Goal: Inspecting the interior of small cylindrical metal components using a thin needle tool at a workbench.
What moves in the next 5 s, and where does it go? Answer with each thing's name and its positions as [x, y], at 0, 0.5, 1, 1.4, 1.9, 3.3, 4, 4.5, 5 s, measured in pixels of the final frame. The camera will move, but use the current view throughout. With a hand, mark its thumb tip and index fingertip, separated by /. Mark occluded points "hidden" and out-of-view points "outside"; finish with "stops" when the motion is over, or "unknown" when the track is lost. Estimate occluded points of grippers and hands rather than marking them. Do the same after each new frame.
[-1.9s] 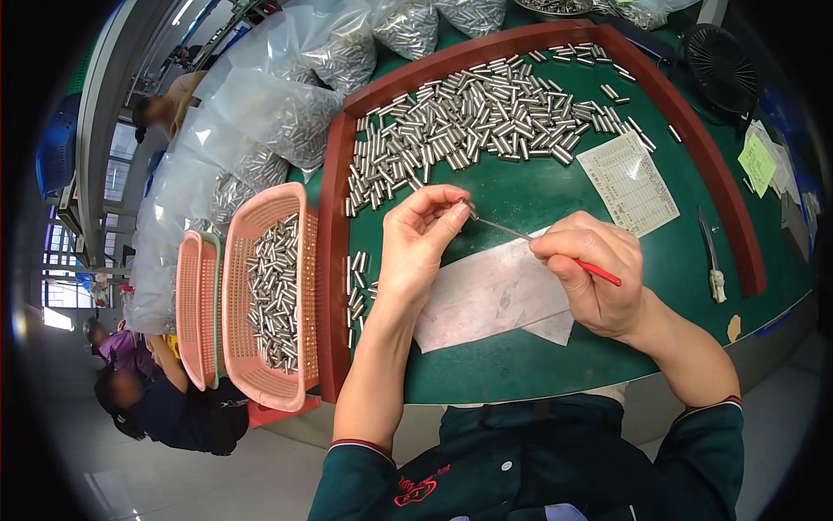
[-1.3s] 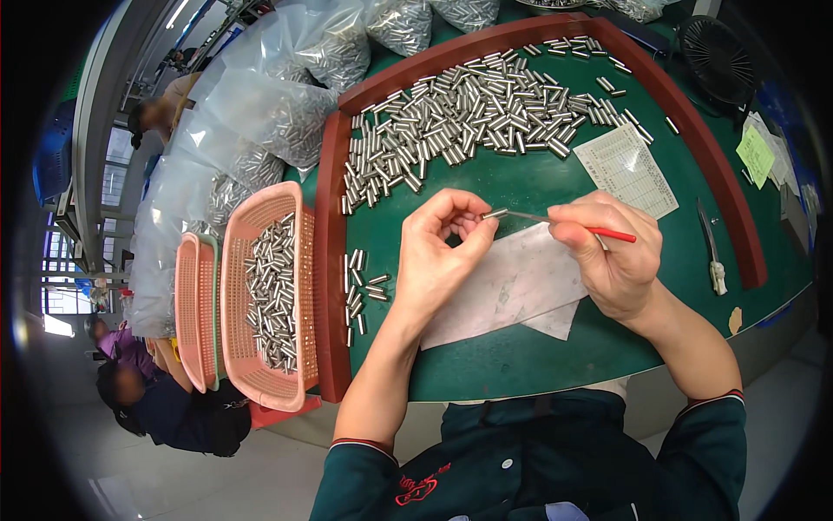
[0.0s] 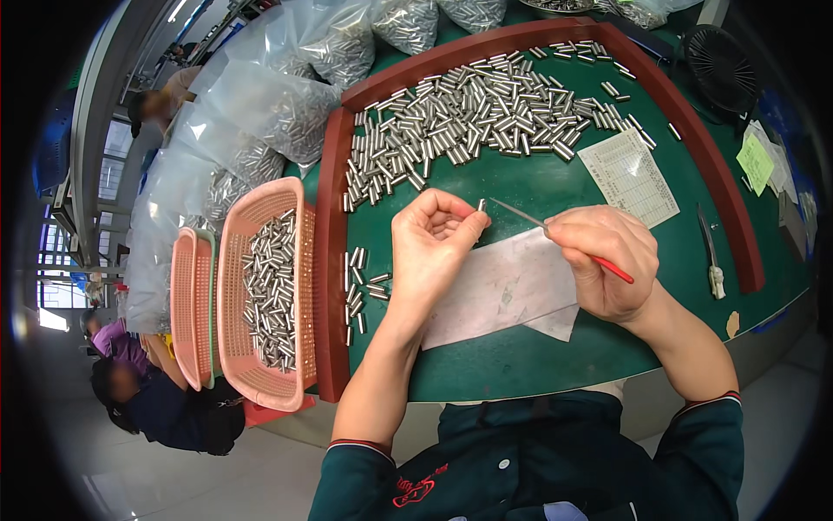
red-handled needle file: [562, 234] [554, 244] [541, 247] [553, 268] [563, 241] [560, 214] [594, 198] [554, 249] [544, 255]
small metal cylinder: [482, 207] [496, 215] [478, 203] [470, 198] [479, 204] [445, 202] [454, 203] [468, 236] [475, 240]
left hand: [478, 215]/[468, 217] [494, 224]/[482, 223] [479, 212]/[473, 209] [468, 206]/[464, 203] [466, 203]/[474, 200] [443, 216]/[439, 205] [448, 211]/[448, 196] [464, 243]/[459, 229] [470, 248]/[467, 234]
right hand: [547, 245]/[556, 231] [532, 254]/[546, 236] [528, 267]/[540, 248] [536, 285]/[554, 265] [548, 258]/[562, 243] [569, 221]/[563, 201] [604, 203]/[597, 192] [543, 257]/[558, 247] [529, 264]/[548, 254]

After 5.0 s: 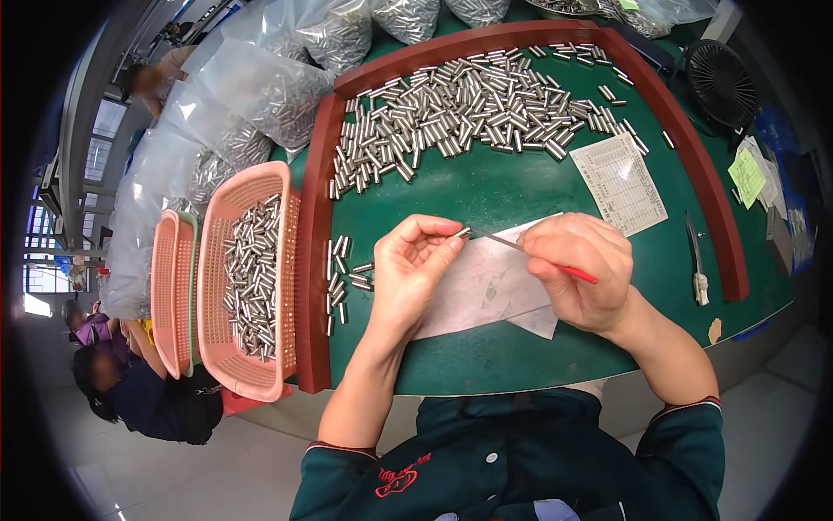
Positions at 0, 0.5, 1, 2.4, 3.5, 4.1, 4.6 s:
red-handled needle file: [534, 253] [526, 269] [550, 232] [533, 275] [534, 261] [533, 238] [550, 213]
small metal cylinder: [462, 233] [447, 224] [444, 228] [395, 262] hidden [378, 401] [394, 396]
left hand: [456, 242]/[455, 228] [437, 230]/[433, 222] [429, 227]/[436, 224] [387, 267]/[385, 256] [391, 291]/[385, 292] [361, 399]/[375, 407] [381, 392]/[395, 405]
right hand: [517, 261]/[537, 252] [514, 286]/[531, 270] [555, 234]/[561, 224] [529, 295]/[536, 276] [527, 267]/[535, 257] [574, 250]/[560, 225] [588, 227]/[573, 205]

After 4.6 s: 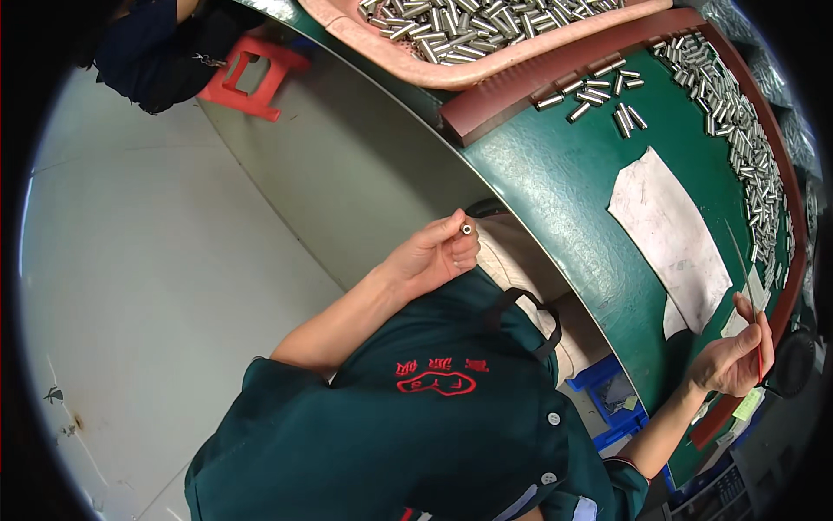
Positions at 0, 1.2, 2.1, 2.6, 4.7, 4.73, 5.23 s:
red-handled needle file: [751, 297] [752, 298] [766, 318] [764, 316] [756, 318] [756, 317] [745, 314]
small metal cylinder: [466, 229] [475, 233] [730, 175] hidden hidden hidden hidden
small metal cylinder: hidden hidden hidden hidden [720, 215] [720, 216] [722, 233]
left hand: [456, 210]/[457, 238] [463, 217]/[466, 239] [734, 185]/[735, 180] [755, 153]/[772, 120] [717, 212]/[721, 204] [717, 213]/[721, 205] [719, 231]/[720, 224]
right hand: [756, 333]/[763, 315] [756, 330]/[763, 316] [761, 313]/[770, 323] [759, 311]/[768, 318] [751, 311]/[761, 319] [750, 309]/[760, 318] [734, 301]/[752, 317]

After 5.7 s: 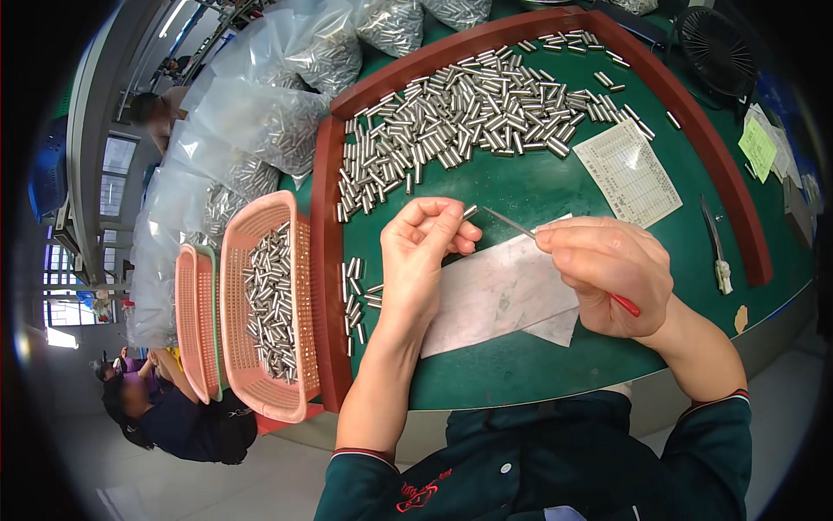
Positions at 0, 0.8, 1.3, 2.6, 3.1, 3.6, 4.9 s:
red-handled needle file: [562, 254] [548, 256] [538, 256] [534, 304] [567, 249] [558, 253] [565, 226]
small metal cylinder: [469, 212] [485, 217] [474, 208] [456, 202] [482, 212] [486, 219] [479, 214]
left hand: [453, 207]/[458, 209] [473, 216]/[476, 217] [465, 210]/[466, 210] [457, 211]/[447, 214] [479, 221]/[474, 211] [485, 229]/[482, 219] [474, 221]/[474, 213]
right hand: [554, 269]/[552, 258] [528, 268]/[547, 255] [533, 278]/[534, 253] [527, 332]/[549, 309] [543, 269]/[571, 247] [533, 273]/[561, 255] [555, 227]/[572, 217]

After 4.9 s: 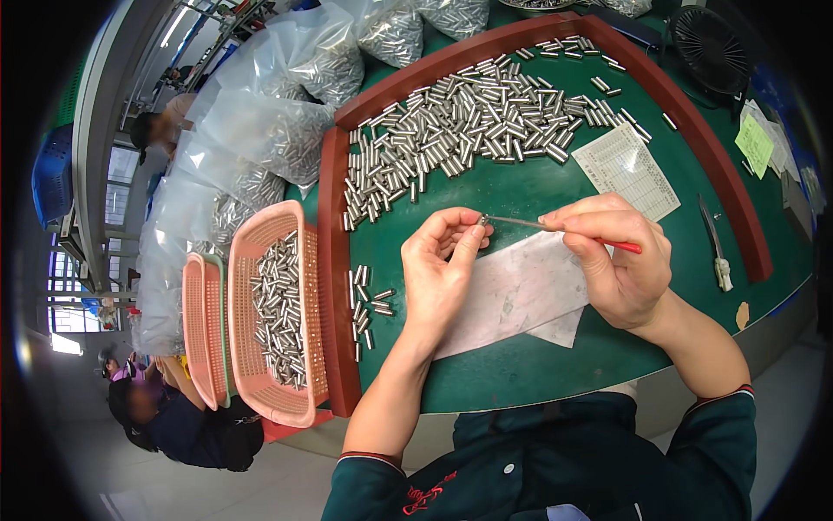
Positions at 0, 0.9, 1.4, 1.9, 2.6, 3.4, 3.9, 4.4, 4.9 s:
red-handled needle file: [564, 231] [570, 194] [558, 232] [571, 227] [561, 229] [570, 222] [581, 207] [585, 196] [566, 228]
right hand: [554, 232]/[569, 222] [588, 175]/[584, 174] [543, 233]/[565, 224] [554, 234]/[570, 222] [550, 233]/[562, 222] [564, 219]/[577, 209] [576, 202]/[586, 190] [587, 188]/[589, 179] [567, 223]/[570, 215]

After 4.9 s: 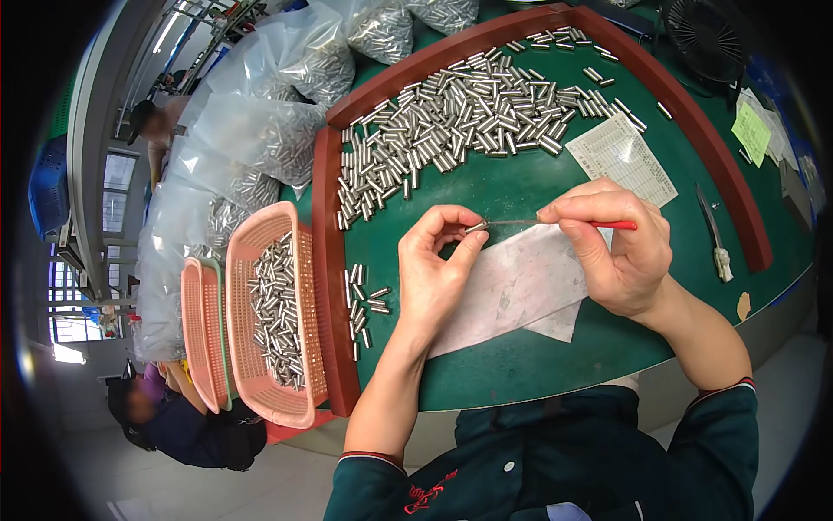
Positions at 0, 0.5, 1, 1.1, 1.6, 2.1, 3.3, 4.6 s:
red-handled needle file: [560, 221] [550, 235] [535, 244] [541, 252] [563, 205] [565, 199] [542, 227] [555, 242]
small metal cylinder: [476, 227] [486, 227] [468, 218] [474, 219] [470, 217] [477, 221] [474, 223] [405, 306]
left hand: [480, 236]/[473, 221] [480, 236]/[476, 229] [463, 226]/[460, 219] [463, 224]/[462, 221] [465, 225]/[459, 216] [472, 229]/[466, 220] [469, 230]/[466, 222] [402, 315]/[397, 308]
right hand: [561, 216]/[563, 207] [528, 244]/[546, 226] [527, 262]/[537, 247] [531, 274]/[543, 253] [561, 205]/[573, 195] [568, 192]/[574, 187] [527, 235]/[541, 225] [552, 243]/[565, 231]

